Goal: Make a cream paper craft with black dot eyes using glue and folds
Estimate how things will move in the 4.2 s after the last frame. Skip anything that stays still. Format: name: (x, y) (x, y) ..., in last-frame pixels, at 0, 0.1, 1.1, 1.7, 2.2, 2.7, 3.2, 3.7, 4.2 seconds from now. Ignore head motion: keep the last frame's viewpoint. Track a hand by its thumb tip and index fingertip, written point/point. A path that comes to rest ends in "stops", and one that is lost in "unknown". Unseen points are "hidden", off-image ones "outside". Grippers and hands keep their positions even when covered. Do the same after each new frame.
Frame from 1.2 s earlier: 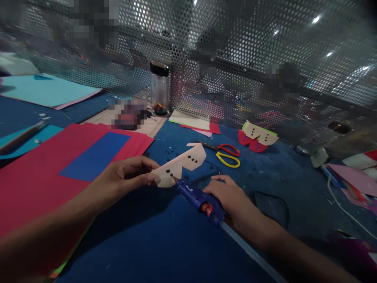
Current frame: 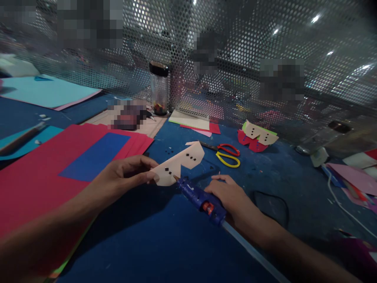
cream paper glasses with black dots: (178, 163) (178, 163) (178, 163) (178, 163) (178, 163) (177, 161) (174, 155) (155, 134) (138, 124)
blue hot glue gun: (203, 200) (203, 201) (201, 200) (201, 201) (201, 200) (210, 194) (238, 177) (248, 164) (216, 166)
left hand: (158, 174)/(159, 173) (158, 174)/(159, 173) (158, 174)/(159, 172) (156, 174)/(158, 172) (157, 174)/(158, 172) (156, 171)/(157, 171) (156, 167)/(155, 164) (137, 153)/(135, 147) (123, 140)/(120, 138)
right hand: (204, 208)/(202, 201) (204, 208)/(202, 202) (207, 209)/(205, 204) (209, 208)/(206, 205) (208, 209)/(206, 205) (201, 203)/(207, 198) (220, 192)/(226, 192) (232, 178)/(232, 180) (208, 177)/(213, 182)

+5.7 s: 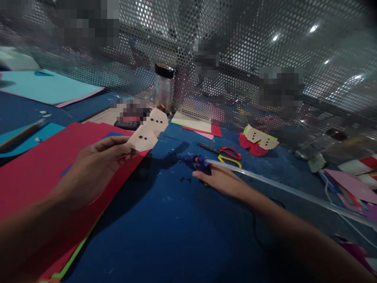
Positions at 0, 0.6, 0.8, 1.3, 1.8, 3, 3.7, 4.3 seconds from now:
cream paper glasses with black dots: (150, 130) (153, 133) (162, 139) (171, 149) (172, 149) (176, 158) (177, 161) (178, 162)
blue hot glue gun: (197, 163) (204, 161) (209, 168) (199, 183) (197, 186) (201, 199) stops
left hand: (133, 145)/(131, 142) (139, 148)/(136, 145) (146, 154)/(143, 151) (152, 162)/(152, 159) (154, 162)/(153, 160) (156, 169)/(157, 166) (158, 171)/(159, 168) (157, 172)/(158, 170)
right hand: (193, 173)/(201, 177) (198, 171)/(203, 177) (199, 179)/(205, 182) (192, 191)/(206, 198) (194, 194)/(197, 190) (219, 193)/(203, 192) (221, 193)/(204, 195) (223, 194)/(204, 196)

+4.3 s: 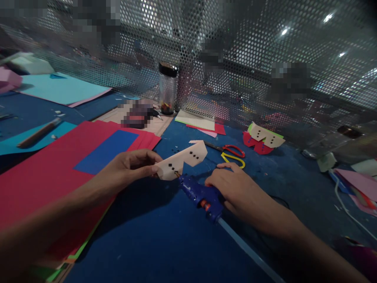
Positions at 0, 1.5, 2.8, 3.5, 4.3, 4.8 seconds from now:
cream paper glasses with black dots: (181, 159) (177, 150) (179, 154) (180, 159) (195, 177) (203, 177)
blue hot glue gun: (202, 197) (217, 178) (262, 171) (258, 172) (270, 176) (270, 176)
left hand: (161, 168)/(162, 166) (160, 159)/(158, 158) (159, 162)/(159, 161) (161, 165)/(160, 166) (173, 179)/(172, 178) (180, 171)/(181, 172)
right hand: (225, 190)/(207, 192) (224, 185)/(212, 173) (260, 179)/(263, 171) (261, 179)/(263, 170) (261, 178)/(255, 169) (234, 159)/(224, 155)

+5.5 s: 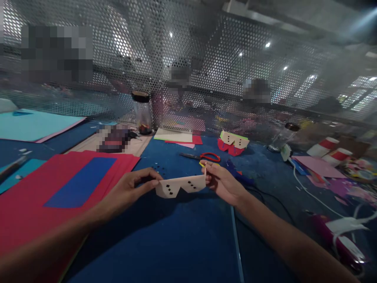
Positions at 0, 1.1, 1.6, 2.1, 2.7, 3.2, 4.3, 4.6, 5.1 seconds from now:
cream paper glasses with black dots: (181, 185) (175, 193) (172, 193) (179, 197) (183, 197) hidden (181, 207) stops
left hand: (160, 180)/(162, 184) (156, 183)/(156, 187) (154, 182)/(155, 185) (181, 195)/(180, 188) (190, 193)/(190, 198) (190, 195)/(189, 202) (186, 189)/(190, 193) (187, 190)/(189, 194) (188, 192)/(189, 196)
right hand: (206, 164)/(202, 162) (201, 175)/(203, 180) (199, 176)/(200, 182) (196, 180)/(197, 182) (193, 186)/(194, 187) (192, 187)/(195, 192) (195, 189)/(191, 184) (195, 189)/(192, 186) (195, 188)/(194, 189)

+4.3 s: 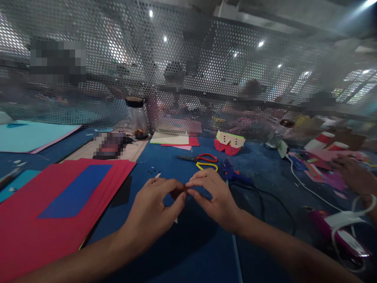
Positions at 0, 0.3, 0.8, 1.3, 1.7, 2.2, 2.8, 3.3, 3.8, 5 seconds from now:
cream paper glasses with black dots: (176, 210) (176, 211) (178, 211) (178, 211) (178, 211) (175, 203) (172, 207) (167, 200) (169, 200) (176, 207)
left hand: (182, 192)/(186, 195) (182, 193)/(185, 197) (183, 194)/(185, 199) (184, 194)/(185, 199) (186, 195)/(186, 199) (185, 197)/(178, 209) (175, 175)/(171, 186) (158, 175)/(156, 182) (158, 180)/(157, 179) (164, 184)/(162, 184)
right hand: (190, 192)/(186, 187) (190, 192)/(187, 189) (191, 190)/(189, 192) (188, 188)/(190, 190) (189, 186)/(192, 192) (191, 184)/(192, 189) (190, 187)/(192, 193) (191, 183)/(193, 189) (191, 183)/(194, 189) (193, 178)/(193, 188)

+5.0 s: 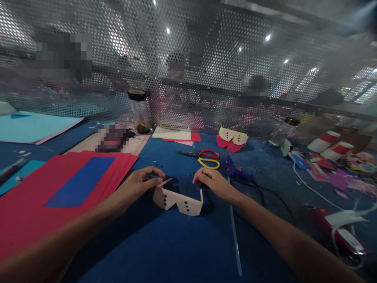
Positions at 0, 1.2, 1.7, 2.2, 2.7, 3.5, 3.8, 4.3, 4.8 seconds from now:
cream paper glasses with black dots: (177, 200) (181, 204) (180, 207) (166, 236) stops
left hand: (166, 178)/(163, 178) (168, 181)/(168, 180) (172, 179)/(169, 183) (171, 183)/(169, 187) (172, 184)/(169, 189) (173, 184)/(171, 189) (174, 185)/(171, 190) (173, 184)/(171, 190) (171, 183)/(169, 188)
right hand: (195, 173)/(195, 183) (175, 178)/(171, 176) (174, 181)/(173, 181) (172, 181)/(172, 181) (172, 184)/(172, 183) (172, 180)/(172, 181) (171, 182)/(171, 182) stops

